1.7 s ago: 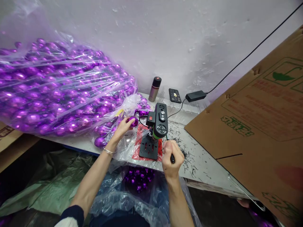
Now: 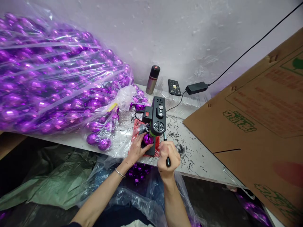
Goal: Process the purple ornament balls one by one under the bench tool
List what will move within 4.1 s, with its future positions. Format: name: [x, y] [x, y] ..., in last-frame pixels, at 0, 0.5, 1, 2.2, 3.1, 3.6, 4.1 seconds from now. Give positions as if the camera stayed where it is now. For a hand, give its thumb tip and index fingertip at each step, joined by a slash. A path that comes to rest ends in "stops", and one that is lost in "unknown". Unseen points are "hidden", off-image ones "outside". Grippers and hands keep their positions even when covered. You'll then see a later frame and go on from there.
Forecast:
purple ornament ball: [148, 139] [148, 140] [148, 140] [145, 146] hidden hidden hidden
purple ornament ball: hidden hidden hidden hidden [140, 104] [130, 117] [140, 137]
left hand: [151, 144]/[147, 133] [151, 144]/[147, 134] [151, 144]/[147, 134] [149, 155]/[144, 141] [144, 103]/[142, 106] [130, 114]/[130, 115] [143, 138]/[139, 131]
right hand: [164, 147]/[157, 155] [161, 149]/[156, 156] [161, 152]/[155, 156] [168, 143]/[162, 154] [164, 149]/[158, 159] [164, 147]/[158, 157] [167, 141]/[161, 152]

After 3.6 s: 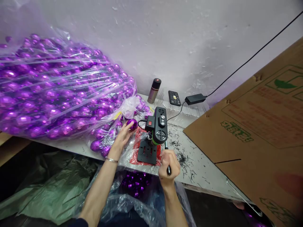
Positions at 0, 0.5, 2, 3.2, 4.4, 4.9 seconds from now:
purple ornament ball: [133, 125] [142, 145] [150, 148] [151, 148] hidden hidden
left hand: [133, 122]/[133, 123] [145, 146]/[141, 139] [153, 153]/[149, 141] [153, 154]/[150, 142] [132, 112]/[132, 113] [132, 125]/[134, 126]
right hand: [166, 156]/[161, 165] [169, 150]/[163, 161] [168, 154]/[162, 163] [163, 161]/[157, 165] [166, 155]/[161, 165] [169, 151]/[164, 162]

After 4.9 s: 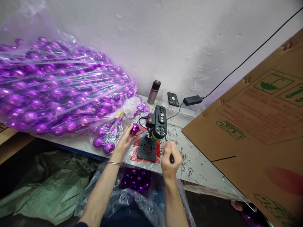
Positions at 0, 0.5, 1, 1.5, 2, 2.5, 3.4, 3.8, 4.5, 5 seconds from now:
purple ornament ball: [134, 129] [145, 142] [142, 140] [148, 144] [149, 145] [149, 146] [150, 144] [148, 169] hidden hidden
purple ornament ball: hidden hidden hidden hidden hidden hidden hidden hidden [136, 112] [136, 134]
black drill press lever: [170, 155] [172, 154] [172, 153] [172, 153] [168, 158] [163, 161] [169, 157] [168, 157] [167, 158] [172, 154]
left hand: [133, 124]/[134, 125] [148, 146]/[144, 137] [144, 142]/[142, 135] [150, 148]/[147, 140] [152, 150]/[148, 140] [151, 150]/[148, 141] [153, 149]/[148, 139] [147, 172]/[145, 155] [141, 109]/[137, 107] [138, 133]/[135, 129]
right hand: [167, 145]/[163, 155] [169, 142]/[165, 155] [169, 141]/[164, 153] [169, 142]/[165, 154] [166, 148]/[160, 156] [162, 155]/[156, 159] [167, 148]/[160, 154] [166, 148]/[160, 155] [166, 149]/[160, 158] [169, 142]/[164, 154]

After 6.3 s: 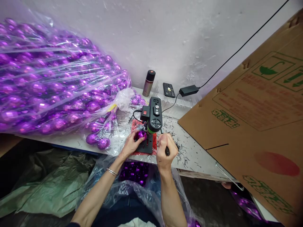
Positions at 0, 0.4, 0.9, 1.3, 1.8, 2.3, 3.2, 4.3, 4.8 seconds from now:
purple ornament ball: [142, 135] [144, 137] [147, 139] [146, 139] [147, 140] [147, 140] hidden hidden hidden
large clear bag of purple balls: [60, 82] [60, 82] [60, 82] [60, 82] [60, 82] [60, 82] [25, 80] [47, 72] [49, 82]
black drill press lever: [166, 148] [166, 148] [165, 150] [160, 153] [159, 153] [166, 150] [166, 145] stops
left hand: [144, 137]/[142, 131] [148, 141]/[144, 132] [149, 144]/[146, 133] [149, 144]/[146, 134] [148, 144]/[146, 134] [149, 144]/[146, 133] [69, 127]/[47, 125] [89, 85]/[75, 85] [73, 119]/[68, 113]
right hand: [163, 137]/[158, 147] [163, 137]/[157, 147] [163, 140]/[157, 149] [159, 148]/[152, 152] [159, 149]/[152, 153] [163, 141]/[157, 149] [139, 148]/[137, 141] [116, 122]/[113, 115] [111, 125]/[113, 115]

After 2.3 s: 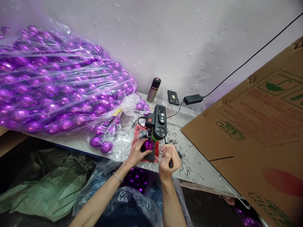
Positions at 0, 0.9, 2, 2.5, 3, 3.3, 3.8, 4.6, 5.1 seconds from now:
purple ornament ball: hidden hidden hidden hidden [131, 131] [135, 130] [127, 149] [144, 142] [148, 145]
large clear bag of purple balls: [64, 85] [42, 83] [61, 76] [62, 85] [54, 85] [74, 88] stops
left hand: [150, 150]/[148, 139] [74, 129]/[54, 125] [97, 88]/[84, 88] [78, 121]/[74, 114] [107, 130]/[109, 123] [132, 135]/[139, 127] [127, 146]/[129, 136] [147, 144]/[141, 135] [151, 149]/[147, 138]
right hand: [167, 149]/[160, 157] [141, 154]/[140, 147] [120, 125]/[118, 119] [115, 128]/[118, 119] [118, 153]/[114, 145] [122, 179]/[117, 177] [132, 175]/[133, 163] [143, 181]/[141, 171] [160, 174]/[165, 163]

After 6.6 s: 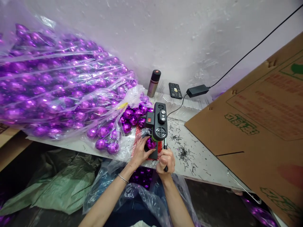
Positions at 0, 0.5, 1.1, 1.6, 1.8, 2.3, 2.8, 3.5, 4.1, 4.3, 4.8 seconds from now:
purple ornament ball: [126, 128] [126, 128] [126, 128] [129, 129] [134, 128] [143, 140] [149, 142] [151, 143] [151, 143] [151, 142] [150, 167]
black drill press lever: [166, 163] [172, 161] [171, 161] [170, 161] [170, 162] [175, 158] [174, 160] [166, 163] [165, 162] [165, 162] [171, 161]
left hand: [154, 148]/[150, 137] [155, 147]/[150, 136] [148, 179]/[148, 170] [133, 129]/[127, 126] [138, 130]/[134, 122] [146, 140]/[142, 134] [153, 146]/[149, 137] [153, 147]/[149, 137] [153, 147]/[149, 137] [153, 147]/[149, 136] [150, 166]/[144, 146]
right hand: [163, 159]/[158, 161] [168, 152]/[162, 159] [168, 151]/[162, 160] [167, 151]/[162, 161] [166, 152]/[162, 161] [170, 146]/[166, 156] [169, 149]/[163, 156] [164, 158]/[158, 161] [164, 159]/[157, 161] [164, 157]/[158, 161] [169, 151]/[162, 160]

